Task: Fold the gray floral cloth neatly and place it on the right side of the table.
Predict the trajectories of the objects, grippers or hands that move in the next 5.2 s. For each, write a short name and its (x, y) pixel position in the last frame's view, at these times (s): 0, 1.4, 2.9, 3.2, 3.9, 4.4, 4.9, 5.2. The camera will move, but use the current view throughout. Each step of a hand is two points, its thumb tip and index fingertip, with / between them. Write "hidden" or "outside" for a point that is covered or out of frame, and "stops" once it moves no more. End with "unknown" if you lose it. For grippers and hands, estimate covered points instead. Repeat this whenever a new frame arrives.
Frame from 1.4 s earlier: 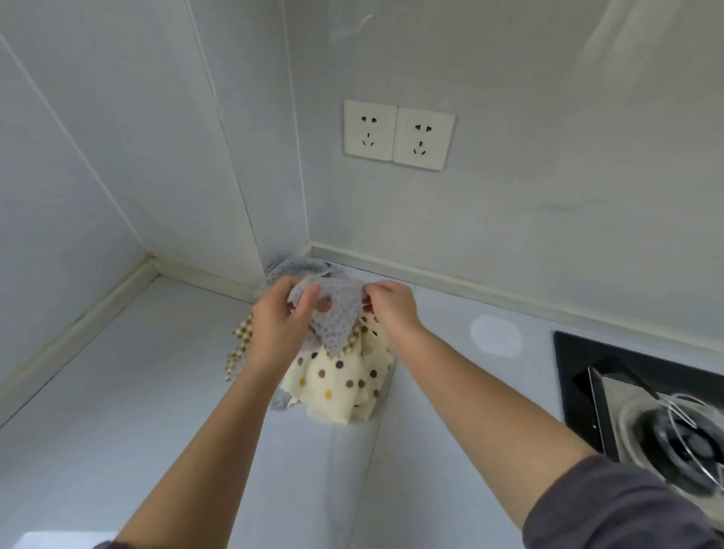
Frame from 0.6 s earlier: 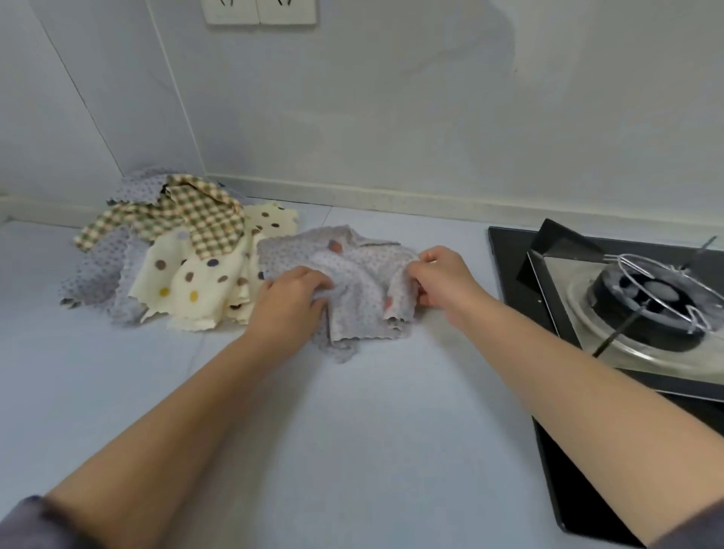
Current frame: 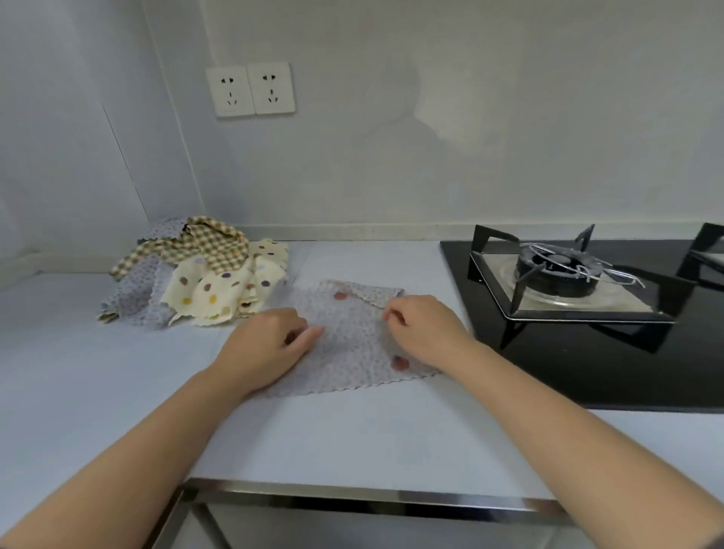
gray floral cloth: (345, 340) (329, 306) (346, 338) (346, 340) (344, 343) (358, 351) (341, 358) (337, 360)
left hand: (324, 327)/(297, 347) (297, 320)/(285, 333) (266, 304)/(262, 317) (273, 309)/(263, 295) (329, 324)/(305, 312) (332, 339)/(329, 319) (288, 326)/(296, 304) (283, 331)/(282, 318)
right hand: (394, 310)/(384, 318) (365, 339)/(358, 303) (422, 300)/(430, 318) (413, 297)/(418, 280) (391, 315)/(381, 294) (392, 311)/(391, 296) (392, 298)/(396, 312) (395, 317)/(389, 306)

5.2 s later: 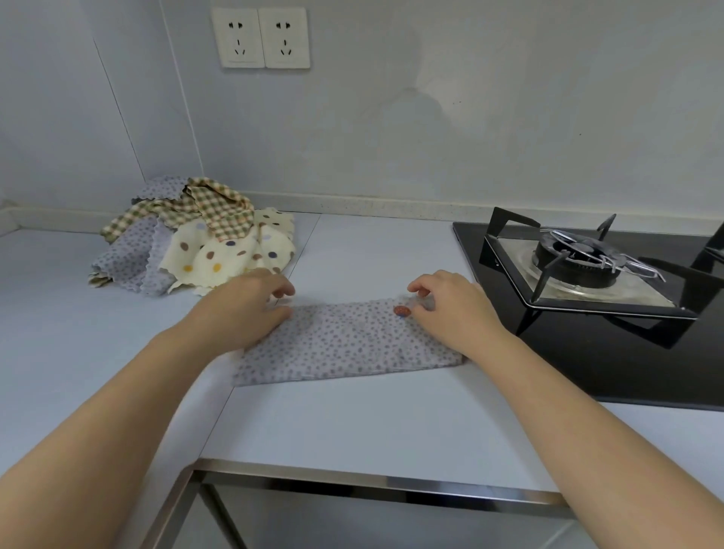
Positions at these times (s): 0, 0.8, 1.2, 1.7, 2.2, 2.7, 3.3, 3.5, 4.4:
gray floral cloth: (351, 340) (343, 339) (344, 339) (342, 339) (343, 342) (345, 342) (352, 288) (358, 278) (315, 298)
left hand: (294, 307)/(293, 293) (265, 321)/(268, 307) (271, 315)/(263, 306) (272, 313)/(270, 307) (265, 324)/(268, 317) (273, 302)/(267, 302) (258, 243)/(262, 223) (263, 233)/(268, 242) (241, 212)/(242, 214)
right hand: (414, 298)/(407, 287) (411, 308)/(423, 305) (413, 303)/(419, 305) (405, 302)/(424, 305) (405, 314)/(427, 312) (412, 293)/(433, 305) (441, 253)/(442, 241) (454, 240)/(448, 248) (405, 304)/(409, 297)

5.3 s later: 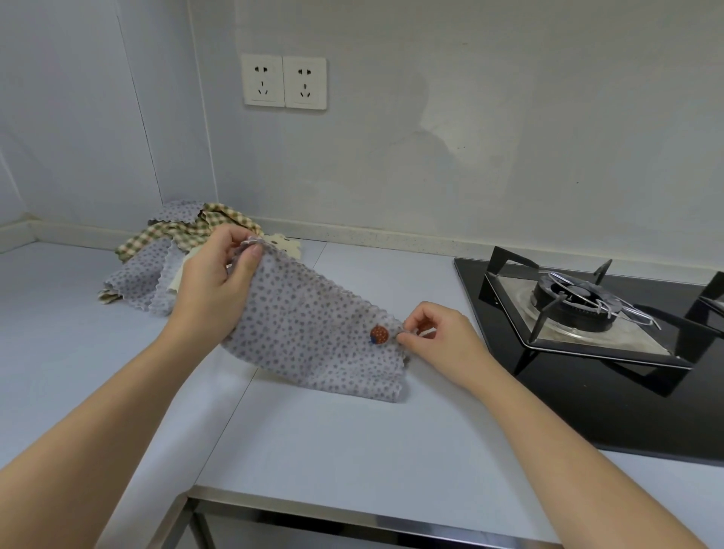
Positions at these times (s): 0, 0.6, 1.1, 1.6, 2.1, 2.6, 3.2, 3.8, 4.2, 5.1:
gray floral cloth: (315, 329) (326, 312) (351, 322) (349, 359) (347, 395) (342, 378) (350, 347) (357, 321) (360, 326) (367, 340)
left hand: (257, 243)/(259, 244) (250, 238)/(255, 239) (267, 253)/(270, 265) (344, 358)/(342, 325) (341, 334)/(313, 332) (334, 320)/(325, 314) (332, 300)/(338, 276) (311, 283)/(318, 272) (329, 297)/(337, 298) (349, 308)/(355, 294)
right hand: (398, 338)/(407, 336) (420, 309)/(431, 313) (437, 293)/(446, 298) (363, 360)/(364, 326) (390, 333)/(375, 327) (400, 317)/(406, 315) (394, 316)/(392, 296) (390, 318)/(393, 298) (386, 317)/(384, 296) (397, 309)/(400, 285)

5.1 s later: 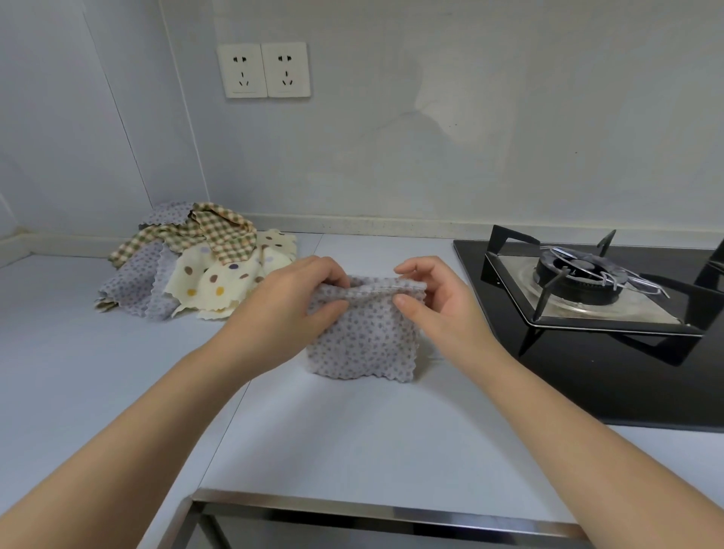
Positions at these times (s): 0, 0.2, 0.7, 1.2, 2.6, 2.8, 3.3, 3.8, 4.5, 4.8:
gray floral cloth: (364, 331) (364, 332) (356, 336) (367, 326) (369, 333) (371, 336) (377, 333) (370, 348) (365, 333) (360, 288)
left hand: (343, 299)/(349, 284) (342, 300)/(338, 291) (327, 302)/(341, 300) (330, 299)/(316, 292) (353, 302)/(356, 295) (364, 302)/(358, 296) (333, 296)/(337, 308) (334, 283)/(337, 312) (328, 302)/(308, 331) (334, 256)/(380, 293)
right hand: (393, 297)/(394, 272) (391, 303)/(390, 283) (388, 312)/(386, 311) (403, 289)/(402, 295) (384, 305)/(379, 274) (381, 297)/(378, 291) (416, 275)/(410, 290) (397, 284)/(403, 312) (409, 283)/(403, 308) (367, 309)/(353, 304)

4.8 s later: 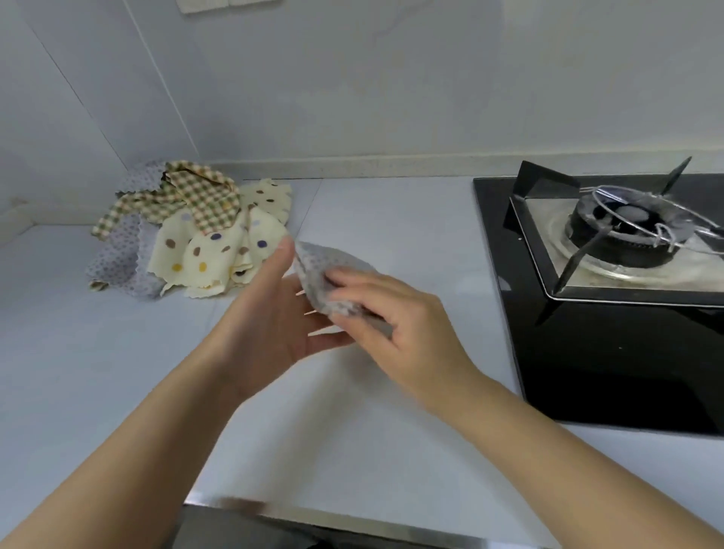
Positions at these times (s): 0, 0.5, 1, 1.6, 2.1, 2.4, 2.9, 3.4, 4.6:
gray floral cloth: (331, 281) hidden hidden hidden hidden outside outside outside hidden
left hand: (298, 242)/(362, 276) (445, 81)/(463, 126) unknown
right hand: (337, 307)/(325, 297) (572, 48)/(506, 126) unknown

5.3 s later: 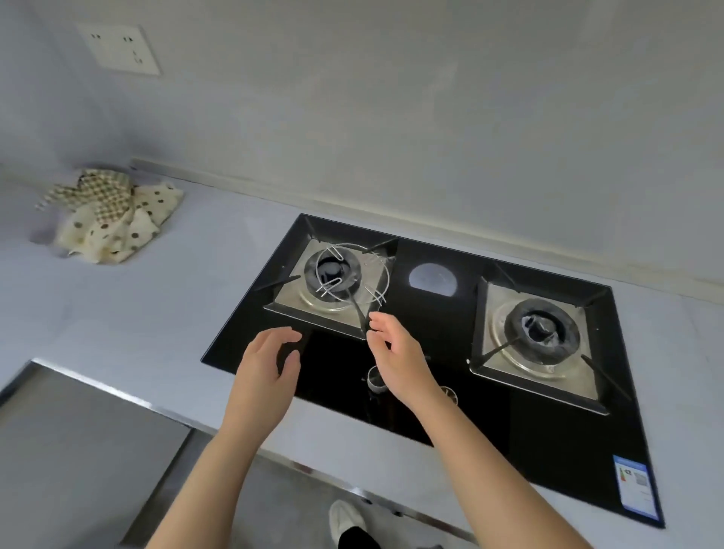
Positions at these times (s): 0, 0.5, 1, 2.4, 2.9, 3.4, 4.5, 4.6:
gray floral cloth: (51, 230) (51, 230) (51, 230) (181, 271) (180, 254) (164, 261) (162, 299) (164, 299)
left hand: (293, 348)/(301, 331) (174, 288)/(184, 278) (74, 229)/(83, 225) (168, 252)/(158, 256) (136, 247)/(141, 244) (145, 265)/(160, 254) (121, 302)/(139, 286) (118, 296)/(141, 282)
right hand: (369, 330)/(367, 310) (231, 258)/(231, 250) (127, 235)/(134, 235) (180, 249)/(200, 244) (215, 238)/(220, 234) (195, 274)/(189, 274) (177, 298)/(190, 282) (184, 296)/(197, 278)

